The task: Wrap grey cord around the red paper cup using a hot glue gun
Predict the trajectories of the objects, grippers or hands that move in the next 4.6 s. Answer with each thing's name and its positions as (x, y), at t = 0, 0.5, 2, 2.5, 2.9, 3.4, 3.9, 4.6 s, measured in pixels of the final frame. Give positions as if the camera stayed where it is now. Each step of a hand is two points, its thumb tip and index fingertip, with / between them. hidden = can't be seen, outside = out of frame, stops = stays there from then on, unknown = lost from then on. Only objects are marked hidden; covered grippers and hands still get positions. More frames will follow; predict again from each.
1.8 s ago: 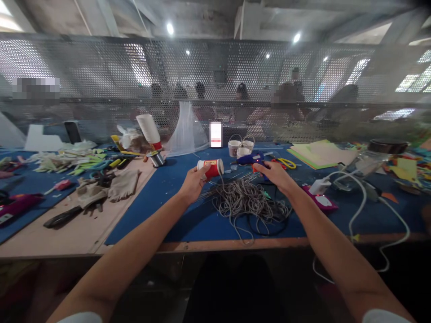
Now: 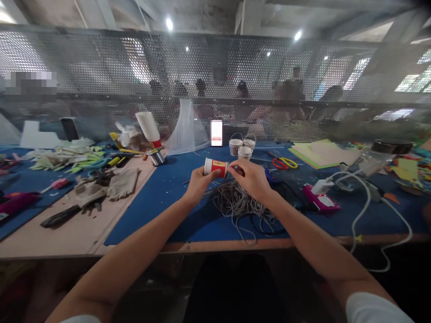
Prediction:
right hand: (230, 169)/(229, 169) (232, 167)/(231, 167) (233, 165)/(233, 166) (233, 165)/(234, 167) (234, 165)/(235, 167) (234, 164)/(235, 167) (231, 168)/(229, 161) (230, 179)/(226, 162)

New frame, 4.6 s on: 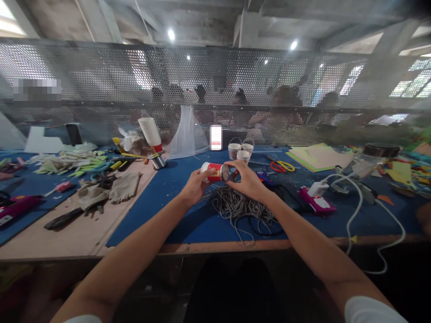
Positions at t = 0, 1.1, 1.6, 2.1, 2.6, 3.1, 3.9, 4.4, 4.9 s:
blue hot glue gun: (265, 178) (265, 178) (261, 175) (257, 151) (248, 158) (246, 167) (243, 170) stops
right hand: (229, 181)/(224, 165) (260, 173)/(266, 176) (265, 179)/(273, 183) (257, 162)/(258, 162) (244, 168)/(244, 168) (239, 174)/(246, 182) (237, 178)/(241, 182) stops

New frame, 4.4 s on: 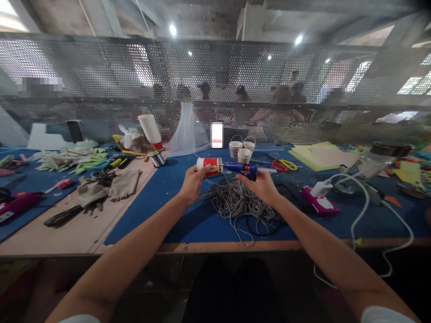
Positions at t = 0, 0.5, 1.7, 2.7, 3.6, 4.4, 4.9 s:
blue hot glue gun: (243, 170) (243, 169) (241, 172) (246, 161) (257, 175) (262, 177) (262, 177)
left hand: (212, 165)/(212, 165) (212, 164)/(212, 165) (210, 164)/(210, 163) (212, 165)/(213, 166) (212, 167)/(213, 166) (214, 166)/(213, 164) (219, 170)/(219, 168)
right hand: (238, 176)/(244, 180) (238, 177)/(244, 182) (236, 179)/(238, 176) (249, 165)/(249, 172) (262, 171)/(267, 174) (226, 175)/(225, 176) (229, 171)/(228, 171)

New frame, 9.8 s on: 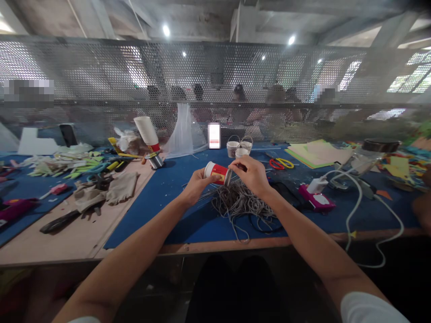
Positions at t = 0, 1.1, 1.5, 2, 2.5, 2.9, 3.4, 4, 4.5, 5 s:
red and white paper cup: (218, 173) (218, 174) (215, 172) (217, 173) (217, 174) (211, 168) (213, 168) (213, 170) (211, 169) (210, 168)
blue hot glue gun: (269, 178) (269, 178) (269, 178) (269, 178) (269, 178) (269, 178) (269, 178) (268, 178) (262, 170) (247, 173)
left hand: (221, 176)/(222, 174) (220, 174)/(221, 172) (215, 170)/(219, 168) (215, 170)/(219, 168) (220, 174)/(222, 172) (215, 171)/(215, 167) (217, 173)/(215, 168) (217, 172)/(215, 168) (213, 169)/(213, 167) (213, 168)/(212, 166)
right hand: (231, 166)/(231, 168) (235, 163)/(231, 164) (228, 172)/(226, 168) (234, 168)/(228, 165) (233, 169)/(229, 168) (235, 170)/(230, 171) (267, 173)/(272, 174) (267, 169)/(271, 175) (258, 152)/(260, 154) (245, 161)/(246, 163)

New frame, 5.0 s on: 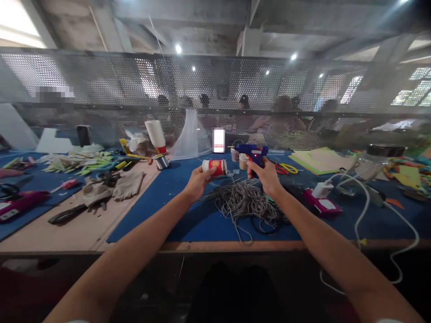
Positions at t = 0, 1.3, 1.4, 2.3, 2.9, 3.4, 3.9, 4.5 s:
blue hot glue gun: (253, 152) (246, 171) stops
right hand: (249, 162)/(251, 164) (238, 176)/(239, 171) (238, 175)/(239, 171) (238, 176)/(240, 173) (238, 176)/(240, 173) (239, 176)/(241, 174) stops

